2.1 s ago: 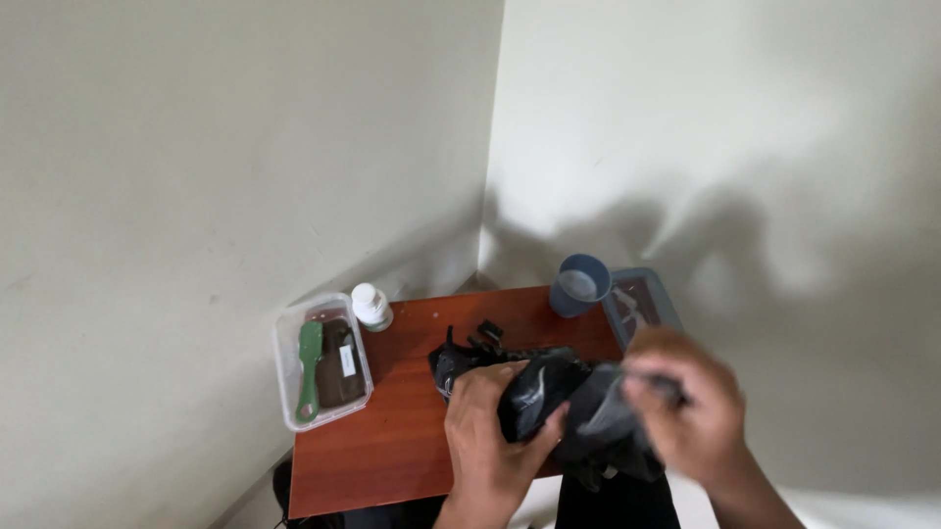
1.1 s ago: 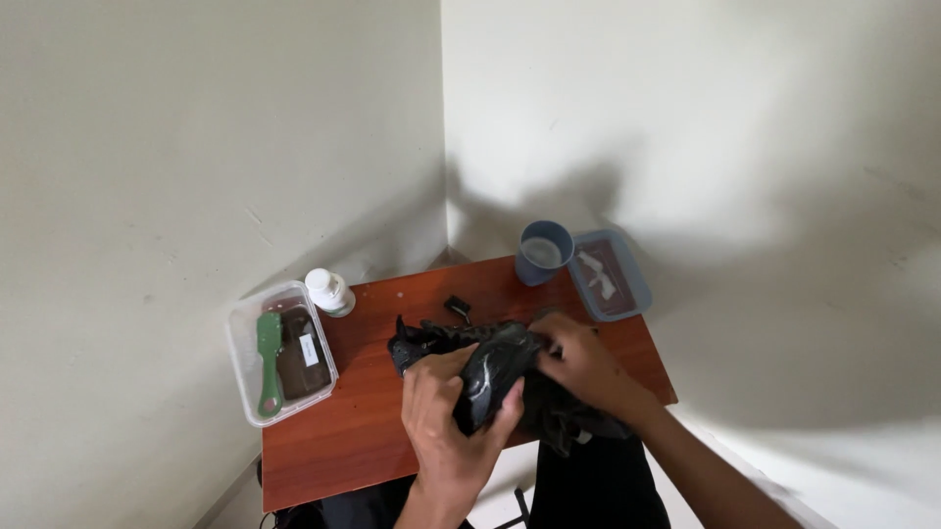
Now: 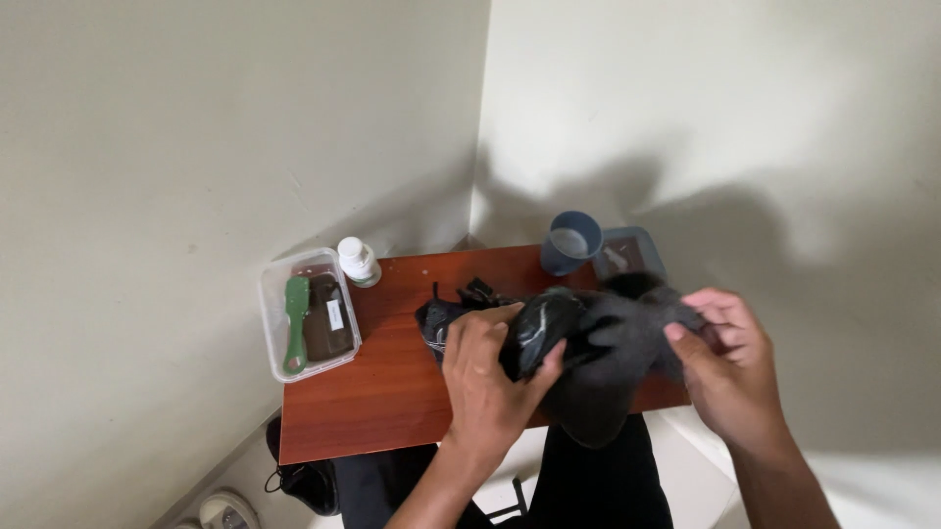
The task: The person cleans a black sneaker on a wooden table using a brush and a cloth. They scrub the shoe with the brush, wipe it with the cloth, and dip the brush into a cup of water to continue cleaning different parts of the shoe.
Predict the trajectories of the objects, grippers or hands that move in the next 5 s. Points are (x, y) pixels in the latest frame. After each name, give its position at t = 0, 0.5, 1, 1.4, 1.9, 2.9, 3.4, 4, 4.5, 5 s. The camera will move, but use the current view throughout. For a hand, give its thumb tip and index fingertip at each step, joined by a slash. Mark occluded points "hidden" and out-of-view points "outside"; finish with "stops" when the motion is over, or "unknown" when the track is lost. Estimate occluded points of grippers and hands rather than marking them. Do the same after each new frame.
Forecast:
black sneaker with white stripes: (500, 332) (465, 342) (468, 339) (471, 332) (490, 334) (468, 332) (458, 369) (418, 387) (414, 366) (424, 353)
dark grey cloth: (625, 353) (558, 336) (558, 337) (551, 337) (566, 363) (573, 354) (596, 354) stops
left hand: (559, 339)/(513, 330) (539, 338)/(521, 341) (560, 342)/(532, 342) (565, 351)/(510, 312) (543, 352)/(501, 325) (491, 356)/(434, 315) (474, 411)/(417, 357) (427, 485)/(329, 421) (392, 456)/(344, 420) (396, 442)/(360, 411)
right hand: (672, 334)/(685, 305) (549, 344)/(531, 339) (552, 348)/(540, 343) (565, 354)/(546, 345) (598, 345)/(560, 311) (587, 371)/(572, 344) (484, 404)/(486, 349) (447, 436)/(431, 399) (416, 409)/(404, 410) (477, 353)/(476, 323)

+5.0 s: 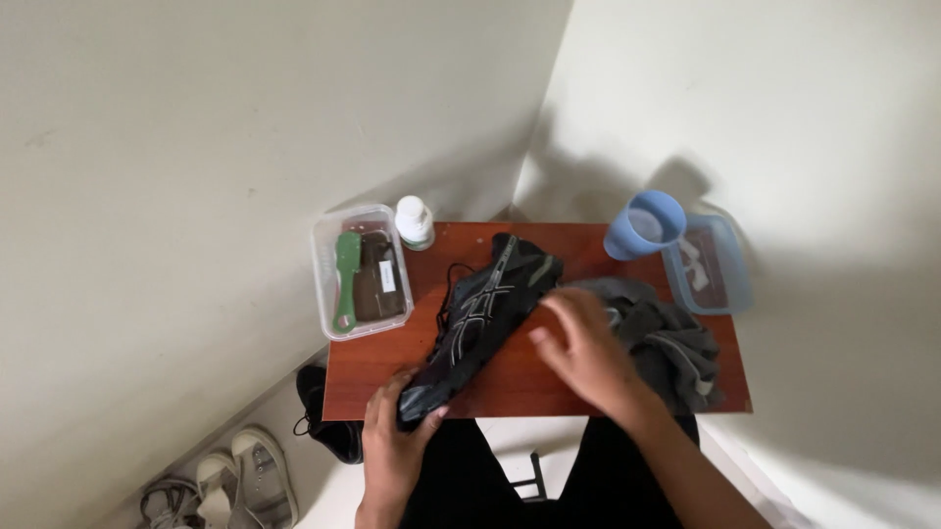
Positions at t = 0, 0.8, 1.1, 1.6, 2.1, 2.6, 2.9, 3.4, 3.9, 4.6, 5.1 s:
black sneaker with white stripes: (478, 323) (484, 325) (484, 325) (484, 325) (484, 325) (484, 325) (484, 325) (484, 325) (484, 325) (499, 315) (498, 318)
small black brush: hidden (567, 292) (568, 284) (611, 283) (700, 297) (691, 248) (691, 248) (720, 253) (782, 264) (572, 330) (483, 410)
left hand: (443, 409)/(410, 374) (576, 399)/(581, 369) (579, 398)/(585, 374) (605, 385)/(602, 354) (639, 358)/(634, 320) (663, 369)/(658, 326) (666, 361)/(664, 317) (671, 366)/(668, 322) (621, 397)/(616, 347) (475, 409)/(447, 372) (487, 423)/(467, 377)
right hand: (538, 331)/(542, 300) (564, 309)/(574, 303) (557, 309)/(574, 305) (600, 296)/(607, 297) (710, 330)/(704, 301) (701, 277)/(695, 250) (706, 272)/(693, 250) (734, 267)/(710, 262) (776, 264)/(769, 243) (600, 336)/(584, 316) (474, 397)/(510, 411)

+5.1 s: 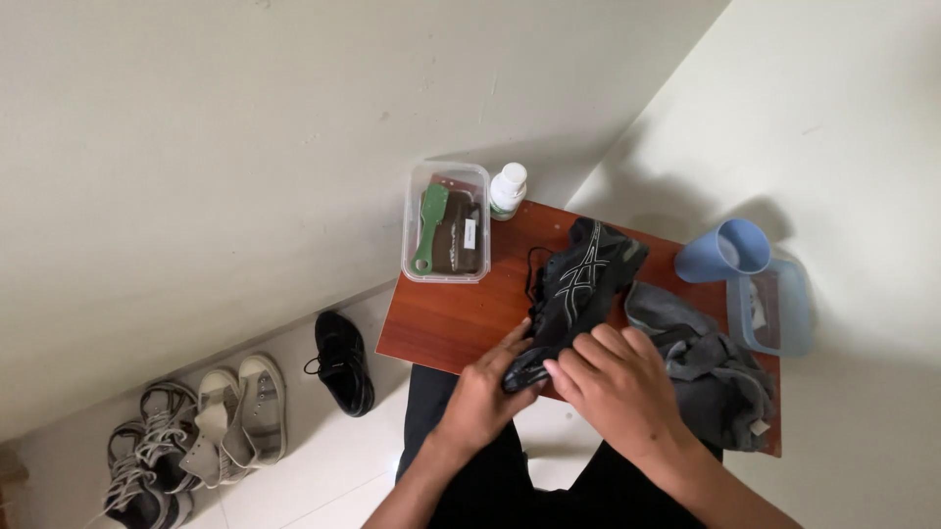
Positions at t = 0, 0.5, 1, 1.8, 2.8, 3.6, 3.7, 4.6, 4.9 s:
black sneaker with white stripes: (573, 294) (606, 305) (612, 309) (609, 295) stops
small black brush: (566, 364) (709, 360) (738, 363) (644, 380) (722, 355) (693, 361) (706, 358) (628, 385) (638, 373)
left hand: (543, 387)/(533, 340) (583, 397)/(592, 354) (587, 400)/(602, 361) (580, 383)/(584, 353) (594, 389)/(603, 362) (578, 391)/(591, 362) (575, 394)/(591, 360) (580, 395)/(589, 348) (583, 395)/(590, 351)
right hand: (545, 356)/(579, 378) (649, 350)/(676, 379) (671, 345)/(694, 382) (622, 377)/(644, 393) (663, 342)/(684, 367) (640, 350)/(652, 374) (655, 341)/(673, 374) (605, 370)/(623, 390) (616, 350)/(637, 374)

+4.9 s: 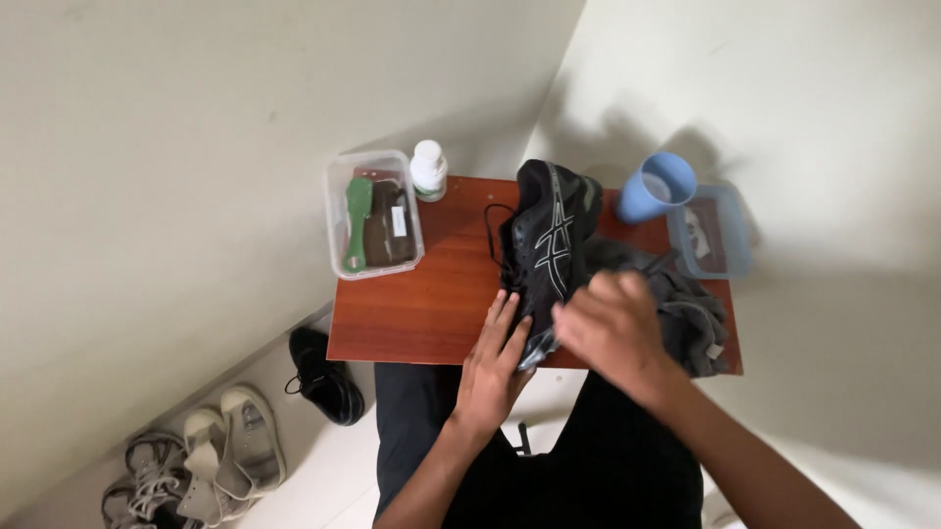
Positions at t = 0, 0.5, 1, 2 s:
small black brush: (573, 328) (567, 343) (581, 339) (557, 357)
right hand: (548, 309)/(574, 328) (544, 336)/(567, 354) (567, 326)/(581, 350) (531, 355)/(547, 367)

